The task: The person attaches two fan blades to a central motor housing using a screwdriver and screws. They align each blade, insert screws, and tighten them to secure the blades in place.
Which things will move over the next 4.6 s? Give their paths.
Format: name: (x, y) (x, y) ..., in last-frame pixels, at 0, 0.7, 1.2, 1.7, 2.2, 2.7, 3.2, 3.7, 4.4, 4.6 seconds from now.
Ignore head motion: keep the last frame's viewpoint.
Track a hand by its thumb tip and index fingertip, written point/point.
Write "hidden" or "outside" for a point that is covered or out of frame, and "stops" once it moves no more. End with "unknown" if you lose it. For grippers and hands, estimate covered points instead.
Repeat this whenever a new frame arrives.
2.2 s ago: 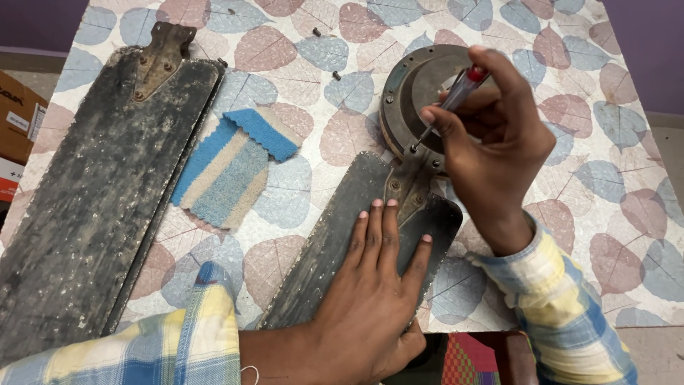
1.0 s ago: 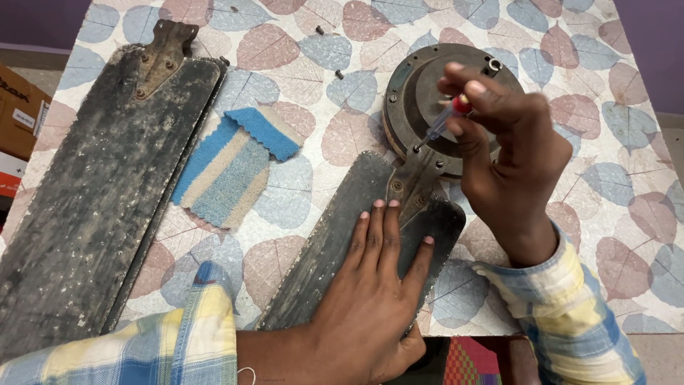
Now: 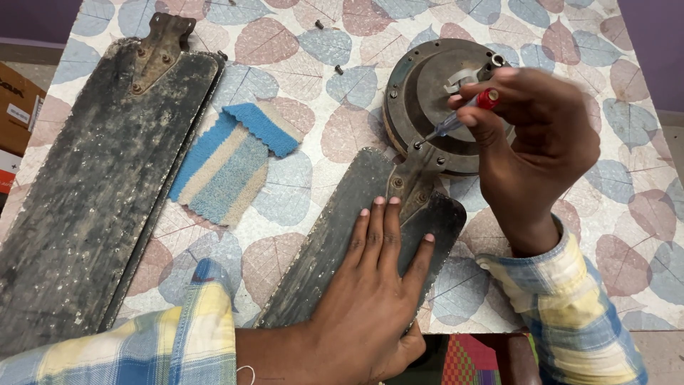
clear screwdriver with red cap: (455, 120) (454, 117) (459, 114) (450, 120) (475, 109) (527, 99) (515, 158) (507, 193) hidden hidden
round fan motor housing: (451, 105) (451, 105) (451, 105) (451, 105) (451, 105) (451, 105) (451, 117) (459, 120) (452, 133) (457, 137)
dark fan blade with metal bracket: (327, 265) (328, 265) (328, 268) (326, 268) (326, 275) (331, 287) (343, 338) (364, 326) (407, 347) (421, 343)
small dark screw: (417, 145) (419, 146) (420, 150) (419, 150) (421, 151) (446, 170) stops
left hand: (401, 338)/(421, 238) (403, 337)/(421, 238) (401, 335)/(421, 239) (405, 337)/(418, 239) (409, 335)/(421, 238) (423, 335)/(428, 234) (416, 236)/(397, 161) (413, 195)/(388, 125) (428, 209)/(396, 143) (434, 215)/(401, 154)
right hand: (469, 106)/(499, 79) (457, 104)/(494, 84) (474, 102)/(483, 67) (464, 103)/(465, 78) (483, 92)/(512, 56) (512, 99)/(518, 72) (490, 133)/(522, 122) (508, 135)/(508, 121) (508, 128)/(507, 115) (515, 130)/(514, 116)

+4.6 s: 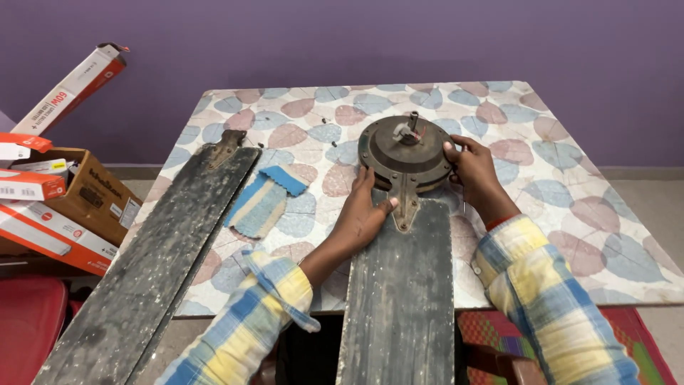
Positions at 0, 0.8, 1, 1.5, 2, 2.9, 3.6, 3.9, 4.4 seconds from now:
round fan motor housing: (405, 153) (380, 140) (386, 142) (385, 149) (380, 143) (373, 140) stops
dark fan blade with metal bracket: (401, 299) (436, 276) (445, 280) (558, 273) (517, 194) (386, 147) stops
dark speckled fan blade with metal bracket: (155, 267) (155, 267) (155, 267) (155, 267) (155, 267) (155, 267) (194, 253) (194, 252) (198, 248)
left hand: (394, 202)/(367, 168) (396, 197)/(369, 163) (404, 199)/(376, 164) (456, 228)/(425, 183) (379, 211)/(364, 168) (299, 192)/(284, 158) (240, 198)/(201, 166) (241, 211)/(206, 162) (235, 231)/(220, 168)
right hand: (445, 144)/(447, 138) (420, 214)/(434, 193) (436, 239)/(445, 211) (487, 319)/(485, 280) (424, 175)/(423, 165) (331, 184)/(327, 169) (255, 191)/(234, 177) (253, 192)/(237, 184) (246, 204)/(245, 197)

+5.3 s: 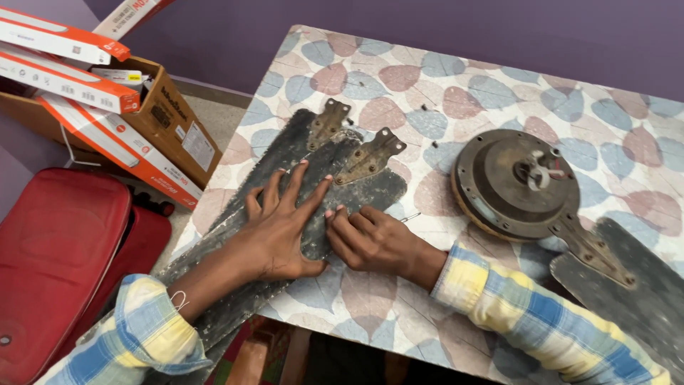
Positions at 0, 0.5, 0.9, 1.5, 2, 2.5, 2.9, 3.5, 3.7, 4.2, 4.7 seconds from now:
clear screwdriver with red cap: (408, 218) hidden hidden hidden hidden hidden hidden (592, 169) hidden hidden hidden
dark fan blade with metal bracket: (636, 294) (636, 294) outside outside outside outside stops
dark speckled fan blade with metal bracket: (256, 255) (265, 234) (272, 240) (271, 254) (277, 257) (303, 259) (298, 263) (298, 263) (298, 263) (298, 263) (272, 262)
small dark screw: (434, 144) (434, 144) (434, 144) (434, 144) (434, 144) (434, 144) (434, 144) (424, 155) (437, 165) (438, 204) (449, 206)
left hand: (315, 277)/(323, 179) (332, 277)/(382, 195) (329, 289)/(385, 208) (331, 304)/(384, 217) (348, 307)/(381, 216) (417, 255)/(409, 190) (412, 193)/(413, 159) (411, 158)/(420, 154) (429, 170)/(432, 161) (435, 214)/(436, 199) (446, 222)/(433, 199)
right hand: (343, 227)/(336, 217) (385, 284)/(395, 245) (500, 248)/(498, 223) (500, 256)/(507, 234) (500, 256)/(507, 232) (511, 217)/(493, 193) (498, 166)/(475, 144) (479, 159)/(462, 140) (475, 182)/(460, 159) (450, 219)/(448, 204) (455, 215)/(456, 210)

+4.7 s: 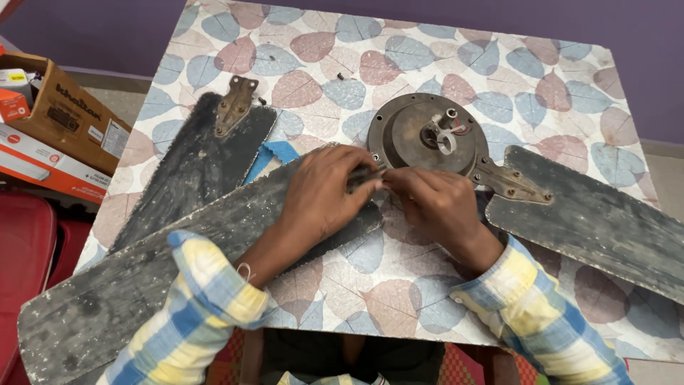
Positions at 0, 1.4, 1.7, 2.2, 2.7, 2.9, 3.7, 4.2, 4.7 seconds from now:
dark speckled fan blade with metal bracket: (198, 257) (207, 252) (207, 254) (204, 250) (203, 247) (202, 247) (199, 243) (197, 245) (197, 254)
left hand: (382, 191)/(370, 169) (353, 251)/(351, 179) (330, 227)/(353, 181) (325, 230)/(363, 183) (327, 226)/(363, 183) (327, 231)/(363, 185) (334, 227)/(364, 183) (340, 227)/(363, 181) (331, 226)/(366, 184)
right hand: (389, 183)/(389, 177) (389, 181)/(390, 176) (393, 181)/(390, 176) (406, 179)/(390, 174) (402, 181)/(391, 177) (403, 179)/(393, 178) (405, 178)/(395, 181) (403, 179)/(394, 179) (400, 174)/(390, 176)

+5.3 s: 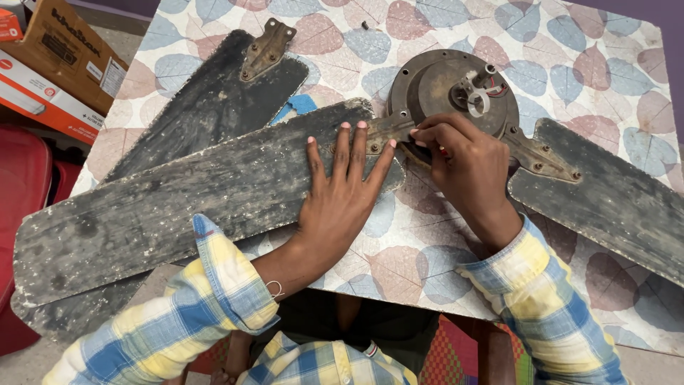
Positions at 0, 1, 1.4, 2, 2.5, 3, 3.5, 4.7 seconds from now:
clear screwdriver with red cap: (442, 151) (514, 134) (456, 163) (417, 173) (466, 100) (443, 95) (439, 101) (444, 94)
left hand: (345, 189)/(389, 144) (353, 186)/(389, 143) (363, 192)/(385, 141) (364, 189)/(388, 141) (368, 189)/(390, 143) (366, 187)/(383, 140) (368, 188)/(383, 141) (372, 188)/(398, 151)
right hand: (427, 138)/(419, 137) (490, 111)/(484, 117) (473, 143)/(470, 132) (422, 184)/(429, 159) (484, 98)/(506, 52) (459, 91)/(462, 50) (442, 102)/(451, 58) (427, 100)/(462, 46)

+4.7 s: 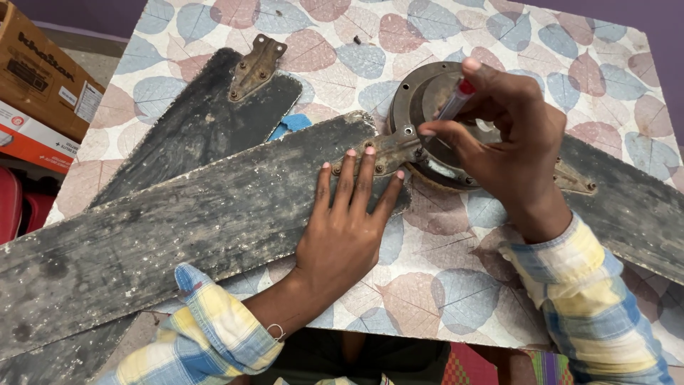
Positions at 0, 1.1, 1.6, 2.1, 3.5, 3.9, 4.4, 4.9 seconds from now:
right hand: (429, 119)/(467, 63) (453, 107)/(477, 64) (454, 110)/(481, 73) (454, 109)/(484, 69) (453, 113)/(482, 88) (450, 108)/(516, 83) (465, 97)/(506, 80) (456, 94)/(521, 71)

